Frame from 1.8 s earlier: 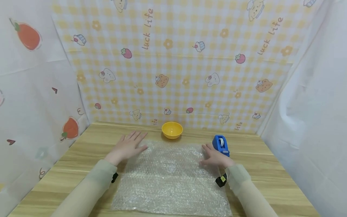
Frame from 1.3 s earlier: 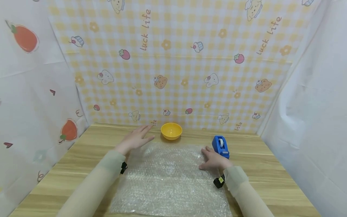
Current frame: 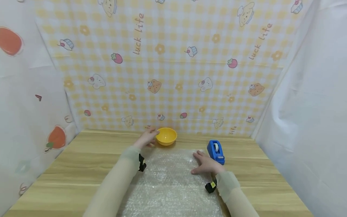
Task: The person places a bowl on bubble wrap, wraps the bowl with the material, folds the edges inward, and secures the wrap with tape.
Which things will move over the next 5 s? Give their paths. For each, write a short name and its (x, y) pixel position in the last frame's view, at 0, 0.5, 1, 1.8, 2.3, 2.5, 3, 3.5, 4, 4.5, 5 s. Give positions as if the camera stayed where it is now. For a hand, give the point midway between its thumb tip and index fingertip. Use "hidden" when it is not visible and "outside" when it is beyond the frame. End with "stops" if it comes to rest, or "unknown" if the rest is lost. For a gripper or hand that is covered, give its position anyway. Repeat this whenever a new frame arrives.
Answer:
yellow plastic bowl: (166, 136) (166, 136) (166, 136) (166, 135) (166, 133) (166, 134) (168, 136) (169, 145) (169, 159) (169, 166) (169, 167)
left hand: (154, 131) (154, 133) (155, 134) (155, 134) (154, 132) (154, 132) (157, 135) (158, 143) (158, 154) (159, 160) (159, 162)

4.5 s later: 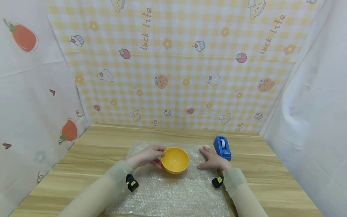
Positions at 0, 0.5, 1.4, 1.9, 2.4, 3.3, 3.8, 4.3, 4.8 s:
left hand: (165, 155) (165, 156) (164, 155) (162, 152) (160, 161) (162, 168) (163, 166) unknown

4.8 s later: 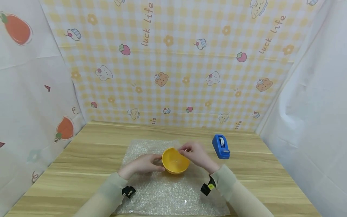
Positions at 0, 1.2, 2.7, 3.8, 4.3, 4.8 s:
left hand: (164, 165) (163, 165) (171, 167) (167, 181) (167, 178) (167, 177)
right hand: (177, 153) (170, 166) (171, 171) (180, 157) (200, 160) (198, 177)

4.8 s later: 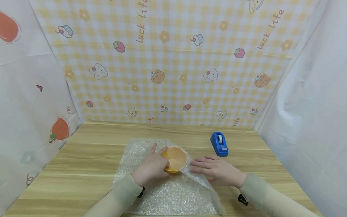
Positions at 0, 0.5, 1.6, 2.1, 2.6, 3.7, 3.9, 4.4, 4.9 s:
clear bubble wrap sheet: (167, 178) (166, 179) (161, 177) stops
left hand: (165, 177) (165, 177) (162, 177) (165, 176) (167, 173) (160, 173) (159, 173) (157, 175) (157, 170)
right hand: (197, 176) (194, 174) (186, 161) (184, 160) (181, 154) (173, 161) (170, 163) stops

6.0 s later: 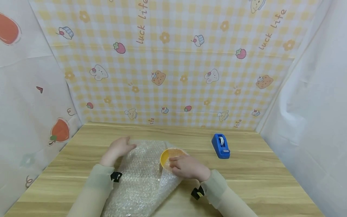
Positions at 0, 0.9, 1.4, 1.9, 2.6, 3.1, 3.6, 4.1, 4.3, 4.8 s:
clear bubble wrap sheet: (152, 176) (151, 174) (152, 173) (156, 176) (161, 179) (162, 180) (163, 181) stops
left hand: (130, 141) (134, 141) (147, 140) (161, 151) (172, 158) (177, 165) (177, 168) (179, 175) (182, 175) (179, 177)
right hand: (168, 167) (168, 167) (168, 169) (168, 168) (168, 167) (170, 172) (179, 164) (178, 167) (176, 169) (176, 174)

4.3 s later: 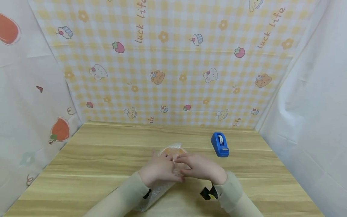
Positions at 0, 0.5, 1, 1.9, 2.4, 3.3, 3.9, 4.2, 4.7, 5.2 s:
clear bubble wrap sheet: (163, 181) (163, 181) (164, 180) (157, 179) (157, 179) (157, 179) (166, 169) (169, 167) (173, 163) (174, 163)
left hand: (181, 174) (178, 175) (173, 176) (143, 156) (133, 173) (141, 181) (155, 169) (160, 161) (166, 155) (166, 157)
right hand: (175, 167) (175, 172) stops

